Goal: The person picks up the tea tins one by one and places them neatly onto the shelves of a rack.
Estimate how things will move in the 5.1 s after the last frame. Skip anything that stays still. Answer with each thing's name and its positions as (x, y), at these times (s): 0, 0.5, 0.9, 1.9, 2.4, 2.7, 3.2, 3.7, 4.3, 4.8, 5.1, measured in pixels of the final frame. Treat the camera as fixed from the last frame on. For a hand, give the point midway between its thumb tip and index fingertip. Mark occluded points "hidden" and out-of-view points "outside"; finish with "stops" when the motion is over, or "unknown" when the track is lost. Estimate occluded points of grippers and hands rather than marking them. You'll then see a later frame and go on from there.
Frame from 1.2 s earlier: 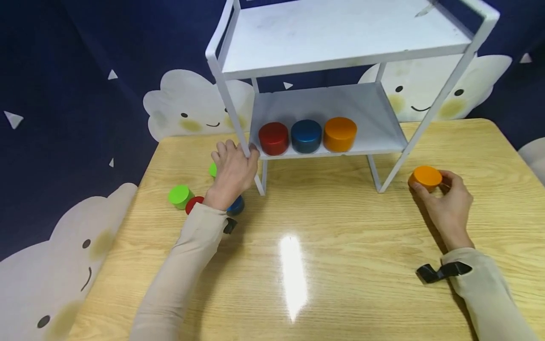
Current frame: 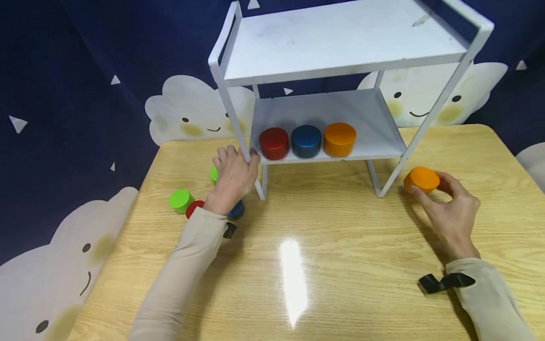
orange round tea tin: (422, 181) (422, 178) (423, 176) (407, 164) (386, 152) (379, 144) (376, 141) stops
right hand: (424, 181) (426, 179) (428, 177) (411, 164) (387, 151) (378, 142) (378, 138) (378, 139) (414, 149) (410, 156) (409, 154)

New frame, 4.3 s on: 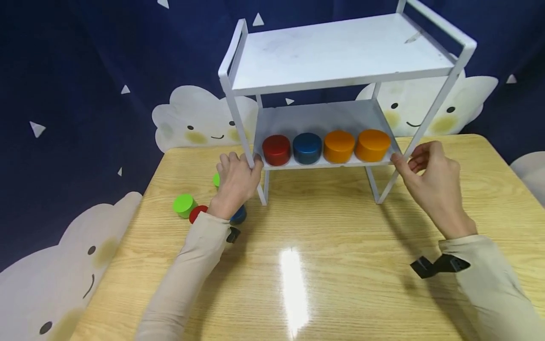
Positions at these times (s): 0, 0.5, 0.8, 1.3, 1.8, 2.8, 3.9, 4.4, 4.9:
blue round tea tin: (238, 214) (238, 214) (238, 214) (238, 214) (236, 210) (250, 211) (271, 197) (287, 188) (309, 178)
left hand: (256, 166) (254, 167) (254, 173) (246, 202) (240, 212) (257, 211) (281, 199) (298, 189) (318, 175)

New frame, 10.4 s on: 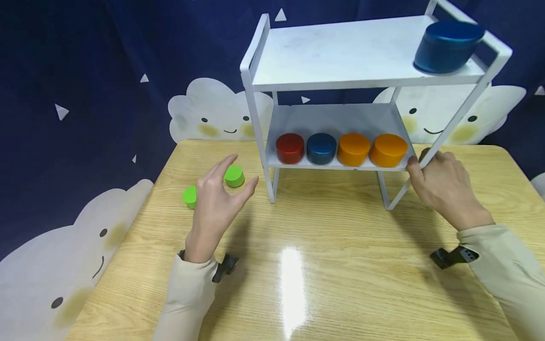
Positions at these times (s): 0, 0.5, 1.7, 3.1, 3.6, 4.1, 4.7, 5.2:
red round tea tin: (205, 207) (205, 207) (209, 210) (236, 207) (255, 204) (277, 199) (310, 188) (322, 174)
left hand: (248, 168) (218, 190) (215, 210) (242, 207) (261, 204) (284, 198) (318, 186) (327, 170)

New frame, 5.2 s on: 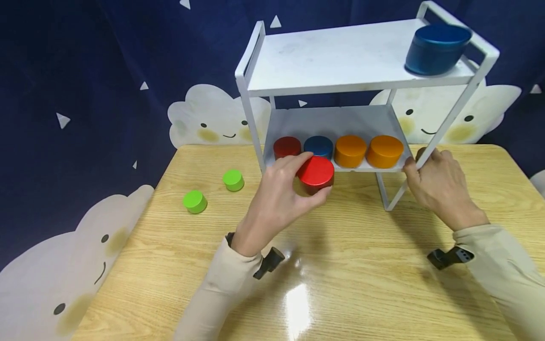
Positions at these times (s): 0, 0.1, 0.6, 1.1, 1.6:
red round tea tin: (316, 175) (318, 170) (326, 141) (362, 114) (392, 68)
left hand: (323, 171) (326, 167) (338, 137) (372, 110) (399, 67)

